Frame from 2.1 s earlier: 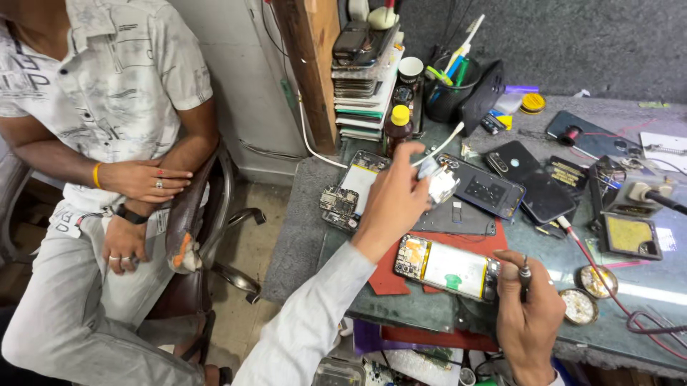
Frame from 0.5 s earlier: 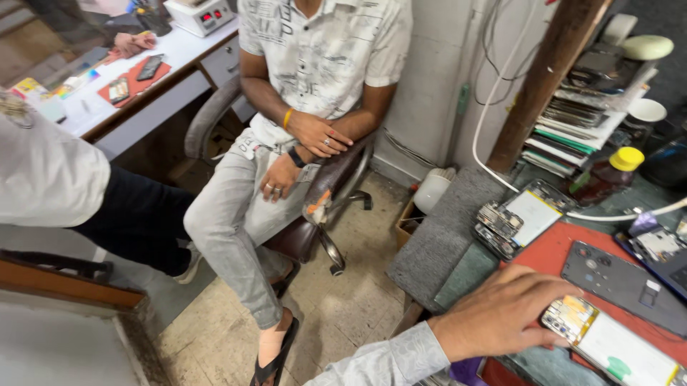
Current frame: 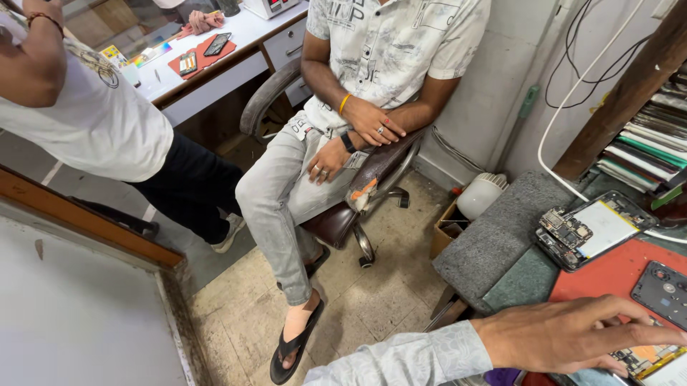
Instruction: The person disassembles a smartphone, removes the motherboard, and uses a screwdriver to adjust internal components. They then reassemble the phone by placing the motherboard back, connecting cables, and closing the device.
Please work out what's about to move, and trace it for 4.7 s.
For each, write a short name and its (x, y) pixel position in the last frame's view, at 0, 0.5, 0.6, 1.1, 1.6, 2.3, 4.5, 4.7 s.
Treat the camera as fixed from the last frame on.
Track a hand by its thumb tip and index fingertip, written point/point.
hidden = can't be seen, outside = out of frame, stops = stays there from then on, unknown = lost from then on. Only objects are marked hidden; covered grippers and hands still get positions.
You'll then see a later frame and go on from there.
opened smartphone with exposed battery and green sticker: (660, 367) outside outside outside outside outside hidden outside
left hand: (626, 385)/(667, 341) (670, 359)/outside outside outside outside outside (635, 364)/(620, 328) (441, 226)/(438, 209)

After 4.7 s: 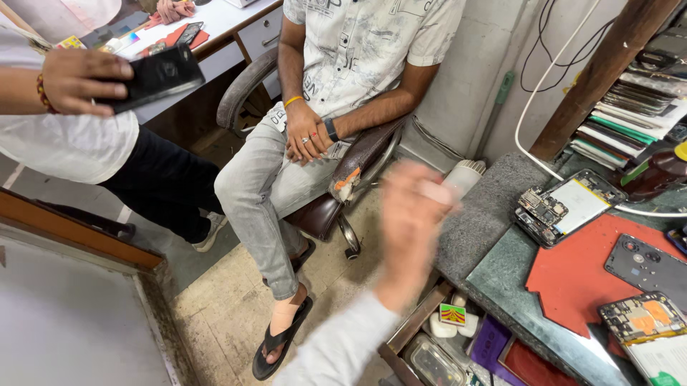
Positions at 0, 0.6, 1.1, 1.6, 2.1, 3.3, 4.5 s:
opened smartphone with exposed battery and green sticker: (655, 343) (637, 343) (648, 370) outside outside stops
black smartphone: (148, 80) (144, 167) (373, 187) outside outside outside outside
left hand: (434, 199)/(430, 183) (168, 171)/(165, 157) (397, 198)/(384, 172) (638, 295)/(667, 292) outside outside outside/(668, 293)
right hand: (608, 365)/(643, 336) (589, 352)/(626, 316) outside/(671, 346) outside outside outside (658, 378)/(684, 354)

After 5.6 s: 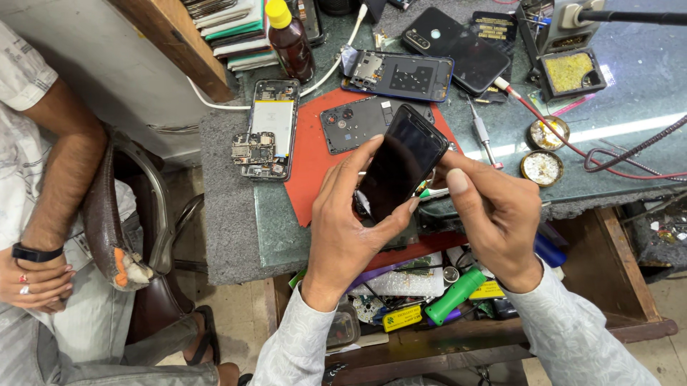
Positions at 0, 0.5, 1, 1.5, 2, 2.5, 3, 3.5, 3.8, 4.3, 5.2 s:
black smartphone: (399, 166) (399, 170) (405, 169) (409, 170) (400, 171) (387, 172) (386, 174) (384, 173) (381, 174) (399, 187) (344, 160)
left hand: (412, 202)/(377, 138) (411, 206)/(380, 141) (411, 206)/(382, 140) (417, 206)/(374, 133) (401, 206)/(346, 134) (383, 202)/(348, 137) (380, 204)/(350, 140) (379, 203)/(352, 139) (374, 203)/(348, 140) (387, 210)/(359, 143) (329, 160)/(332, 123)
right hand: (454, 174)/(444, 154) (444, 176)/(432, 166) (446, 176)/(437, 181) (454, 176)/(448, 146) (468, 182)/(460, 155) (446, 197)/(437, 165) (443, 200)/(432, 169) (440, 199)/(427, 172) (439, 197)/(424, 173) (427, 215)/(413, 191) (416, 206)/(414, 181)

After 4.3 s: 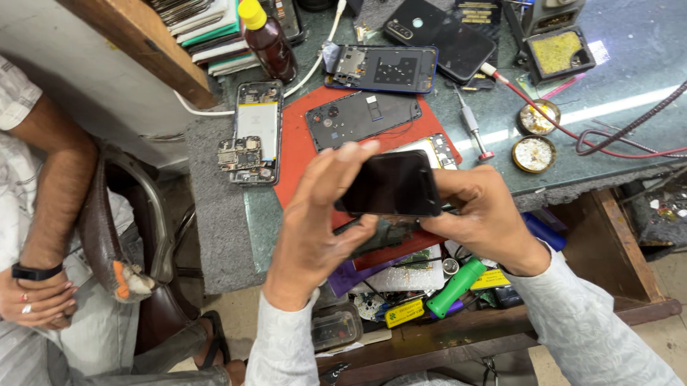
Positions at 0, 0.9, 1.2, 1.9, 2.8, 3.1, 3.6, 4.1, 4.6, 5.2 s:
black smartphone: (386, 184) (328, 160) (335, 166) (331, 166) (334, 161) (326, 152) (347, 154) (363, 158) (360, 160) (357, 162)
left hand: (376, 209)/(337, 143) (311, 162)/(314, 123) (314, 161)/(296, 120) (327, 159)/(294, 123) (317, 165)/(302, 116) (332, 174)/(308, 117) (347, 179)/(348, 139) (359, 187)/(347, 141) unknown
right hand: (417, 211)/(402, 187) (404, 203)/(400, 178) (396, 200)/(386, 176) (392, 204)/(389, 184) (400, 192)/(390, 173) (401, 186)/(394, 160) (408, 177)/(411, 161) (408, 176)/(414, 158) unknown

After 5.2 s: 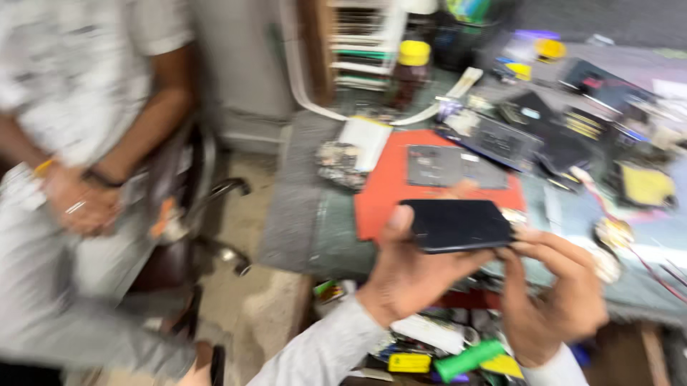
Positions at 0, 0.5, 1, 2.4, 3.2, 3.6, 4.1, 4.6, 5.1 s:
black smartphone: (456, 225) (457, 228) (458, 229) (476, 212) (458, 202) (443, 202) (452, 209) stops
left hand: (401, 217)/(465, 202) (407, 222)/(473, 199) (405, 222)/(471, 194) (467, 244)/(468, 218) (471, 244)/(443, 169) (455, 238)/(426, 168) (464, 243)/(443, 177) (449, 240)/(450, 175) (443, 242)/(456, 182)
right hand: (510, 245)/(529, 248) (505, 251)/(527, 247) (502, 248)/(533, 242) (508, 234)/(495, 221) (513, 231)/(502, 209) (497, 207)/(486, 188) (501, 217)/(496, 196) (505, 232)/(495, 211) (499, 242)/(496, 215)

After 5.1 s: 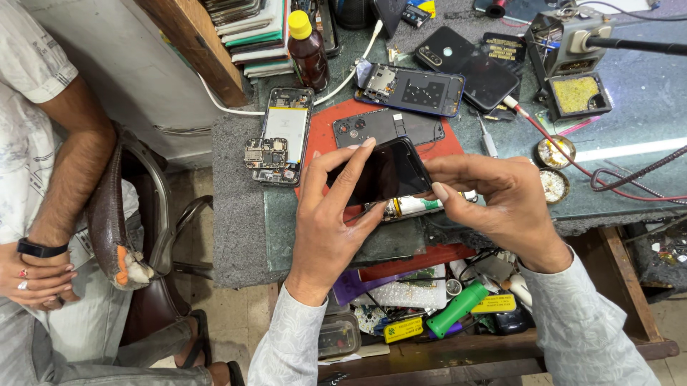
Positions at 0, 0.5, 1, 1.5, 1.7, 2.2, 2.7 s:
black smartphone: (379, 173) (375, 175) (374, 171) (371, 174) (372, 176) (382, 187) (387, 190)
left hand: (384, 207)/(370, 143) (382, 208)/(371, 143) (381, 205)/(367, 140) (372, 209)/(365, 144) (372, 211)/(366, 145) (378, 220)/(383, 157) (379, 208)/(396, 168)
right hand: (437, 190)/(428, 163) (440, 190)/(423, 169) (433, 192)/(421, 168) (428, 194)/(417, 174) (428, 194)/(418, 173) (430, 191)/(420, 166) (442, 191)/(432, 169)

